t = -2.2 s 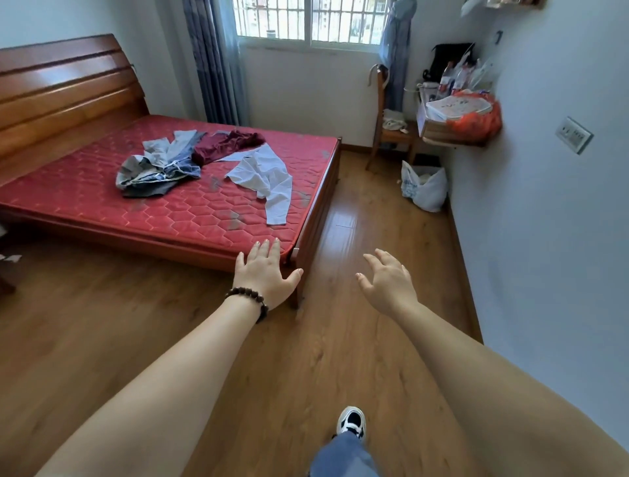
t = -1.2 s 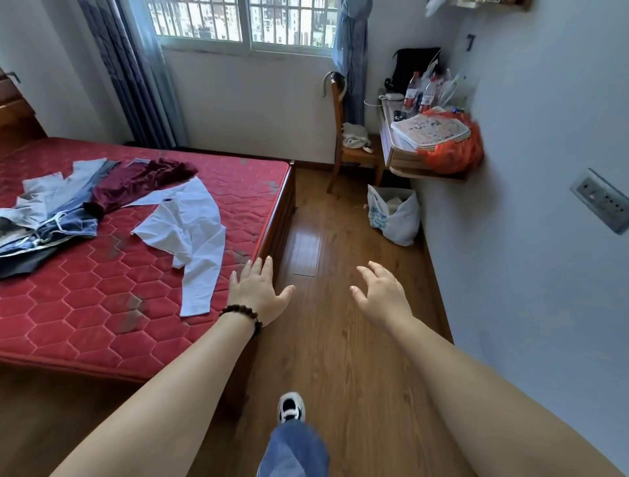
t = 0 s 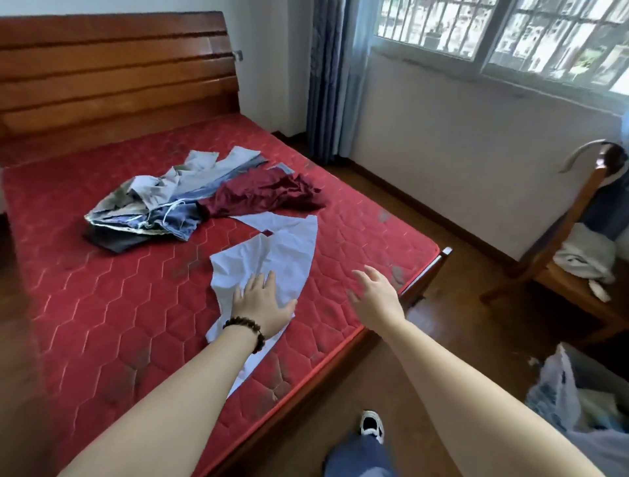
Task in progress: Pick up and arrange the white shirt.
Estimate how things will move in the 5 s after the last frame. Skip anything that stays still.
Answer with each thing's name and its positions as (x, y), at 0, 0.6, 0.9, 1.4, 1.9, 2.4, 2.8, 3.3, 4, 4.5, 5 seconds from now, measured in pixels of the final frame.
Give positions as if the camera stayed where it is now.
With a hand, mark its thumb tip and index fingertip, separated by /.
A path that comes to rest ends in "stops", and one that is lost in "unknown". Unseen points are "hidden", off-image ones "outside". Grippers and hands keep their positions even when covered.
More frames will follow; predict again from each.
white long-sleeved shirt: (267, 261) (267, 261) (267, 261) (267, 261) (267, 261) (258, 277) (271, 257) (245, 146) (280, 106) (306, 72) (319, 72)
left hand: (294, 295)/(270, 267) (282, 262)/(244, 253) (258, 271)/(222, 266) (240, 261)/(208, 258) (261, 258)/(242, 255) (273, 255)/(264, 259) (257, 233)/(256, 237) (226, 86)/(224, 90) outside/(285, 1) (290, 14)/outside outside/(280, 7)
right hand: (348, 288)/(354, 269) (329, 241)/(323, 228) (304, 244)/(297, 232) (284, 239)/(279, 230) (280, 245)/(275, 236) (283, 245)/(278, 236) (281, 222)/(281, 222) (264, 94)/(270, 94) outside outside outside

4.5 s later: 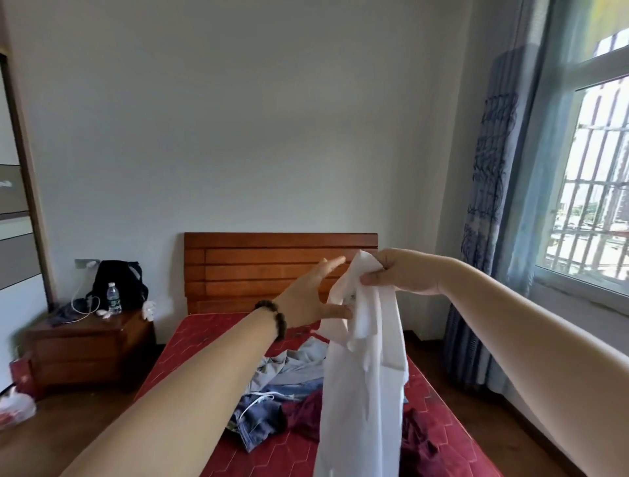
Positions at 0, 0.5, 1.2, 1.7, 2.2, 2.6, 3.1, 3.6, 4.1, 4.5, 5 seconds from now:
white long-sleeved shirt: (362, 379) (379, 382) (368, 365) (359, 371) (346, 373) (340, 378) (317, 380) (308, 379) (325, 386) (334, 384) (316, 371)
left hand: (356, 313)/(348, 265) (367, 276)/(351, 300) (340, 259)/(347, 268) (322, 275)/(323, 279) (316, 258)/(313, 263) (295, 244)/(289, 255) (279, 242)/(275, 253) (258, 240)/(247, 251) (275, 276)/(272, 276) (296, 272)/(279, 283) (342, 268)/(331, 263)
right hand: (359, 279)/(349, 280) (405, 250)/(410, 254) (398, 258)/(408, 266) (407, 251)/(407, 250) (410, 249)/(407, 256) (398, 248)/(399, 259) (387, 289)/(393, 285) (380, 252)/(388, 266) (374, 275)/(367, 268) (362, 265)/(368, 263) (335, 245)/(319, 263)

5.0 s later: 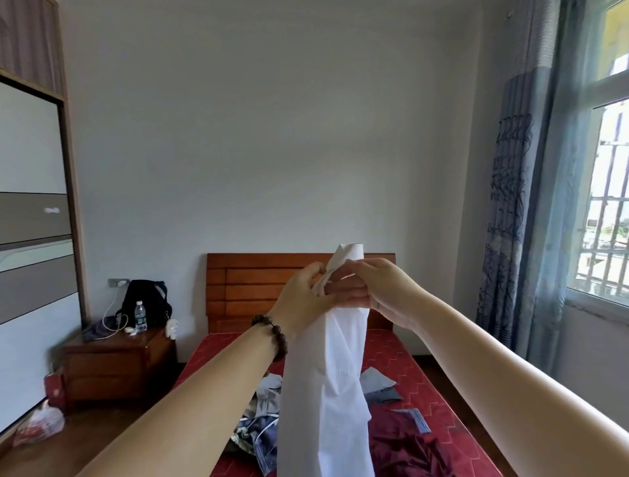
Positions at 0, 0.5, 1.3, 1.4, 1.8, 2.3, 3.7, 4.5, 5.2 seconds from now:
white long-sleeved shirt: (326, 384) (329, 396) (353, 386) (354, 382) (345, 381) (363, 397) (319, 397) (322, 398) (295, 336)
left hand: (351, 286)/(341, 281) (338, 311)/(345, 304) (314, 326)/(310, 331) (305, 306)/(303, 314) (310, 341)/(312, 346) (347, 359)/(342, 339) (268, 363)/(261, 363) (267, 365)/(279, 368) (261, 280)/(258, 283)
right hand: (343, 265)/(330, 281) (348, 303)/(351, 284) (357, 261)/(364, 253) (367, 254)/(374, 247) (370, 249)/(376, 243) (355, 252)/(361, 247) (345, 277)/(339, 269) (363, 293)/(358, 290) (342, 251)/(341, 244)

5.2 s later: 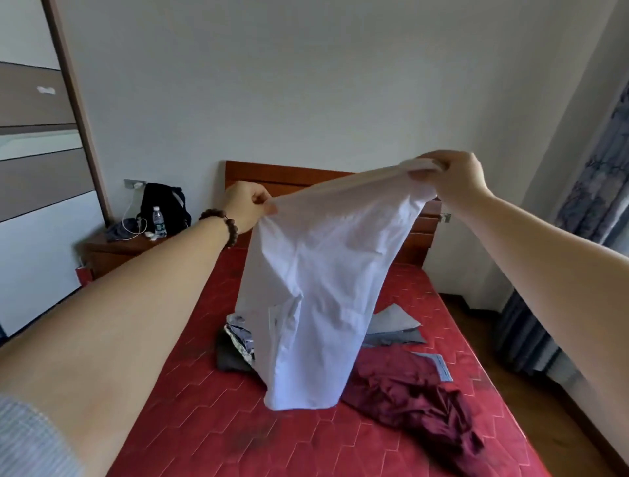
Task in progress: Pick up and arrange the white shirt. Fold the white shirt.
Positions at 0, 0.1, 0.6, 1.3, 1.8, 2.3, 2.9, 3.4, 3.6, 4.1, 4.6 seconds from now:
white long-sleeved shirt: (319, 280) (322, 262) (309, 407) outside outside outside stops
left hand: (278, 208)/(272, 211) (275, 206)/(271, 208) (265, 443)/(270, 447) outside outside outside outside outside outside outside outside
right hand: (413, 174)/(412, 163) (417, 173)/(415, 161) (411, 456)/(403, 439) outside outside outside outside outside outside outside (282, 460)/(287, 430)

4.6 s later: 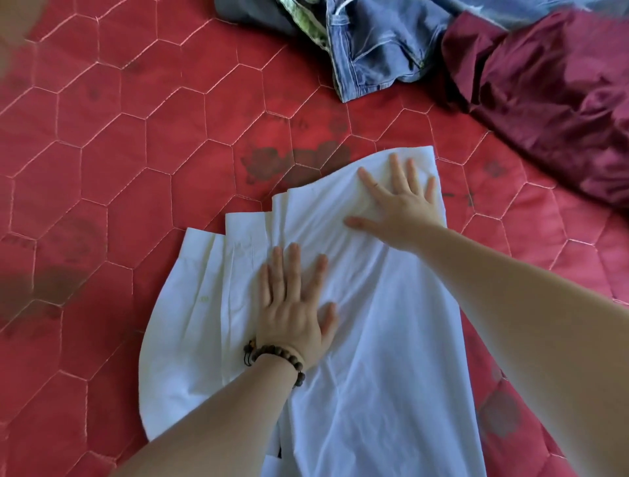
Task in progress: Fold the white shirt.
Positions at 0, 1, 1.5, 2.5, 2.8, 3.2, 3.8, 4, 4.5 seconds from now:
white long-sleeved shirt: (339, 374) (339, 374) (339, 374) (356, 433) (347, 442) (349, 455) (340, 467) stops
left hand: (329, 303)/(317, 255) outside/(345, 463) outside/(213, 433) outside/(90, 456) outside outside outside outside (19, 443)/(11, 388)
right hand: (348, 218)/(364, 168) outside outside/(315, 467) outside outside outside outside outside outside

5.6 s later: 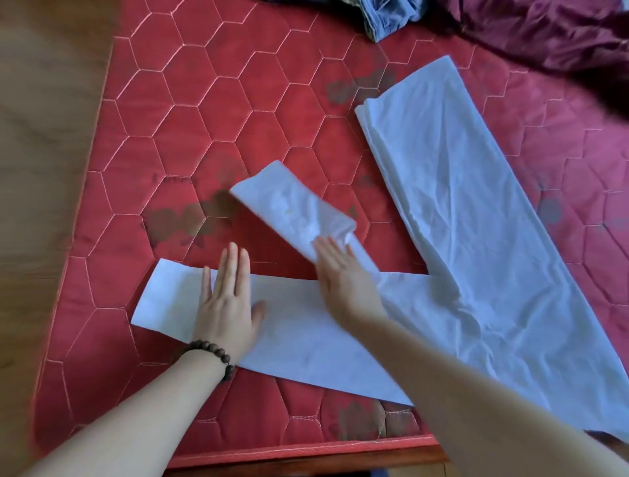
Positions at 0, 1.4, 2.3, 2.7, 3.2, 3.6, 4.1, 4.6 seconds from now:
white long-sleeved shirt: (472, 275) (477, 291) (467, 288) (464, 296) (476, 283) stops
left hand: (259, 303)/(241, 251) (168, 328)/(196, 283) (173, 303)/(182, 273) (141, 344)/(147, 312) (324, 362)/(329, 322) (429, 336)/(430, 300) (452, 330)/(442, 290) (435, 332)/(413, 289)
right hand: (325, 268)/(317, 247) (374, 389)/(360, 341) (309, 377)/(305, 336) (312, 398)/(289, 364) (401, 354)/(399, 316) (430, 345)/(439, 308) (476, 307)/(478, 275) (487, 302)/(494, 270)

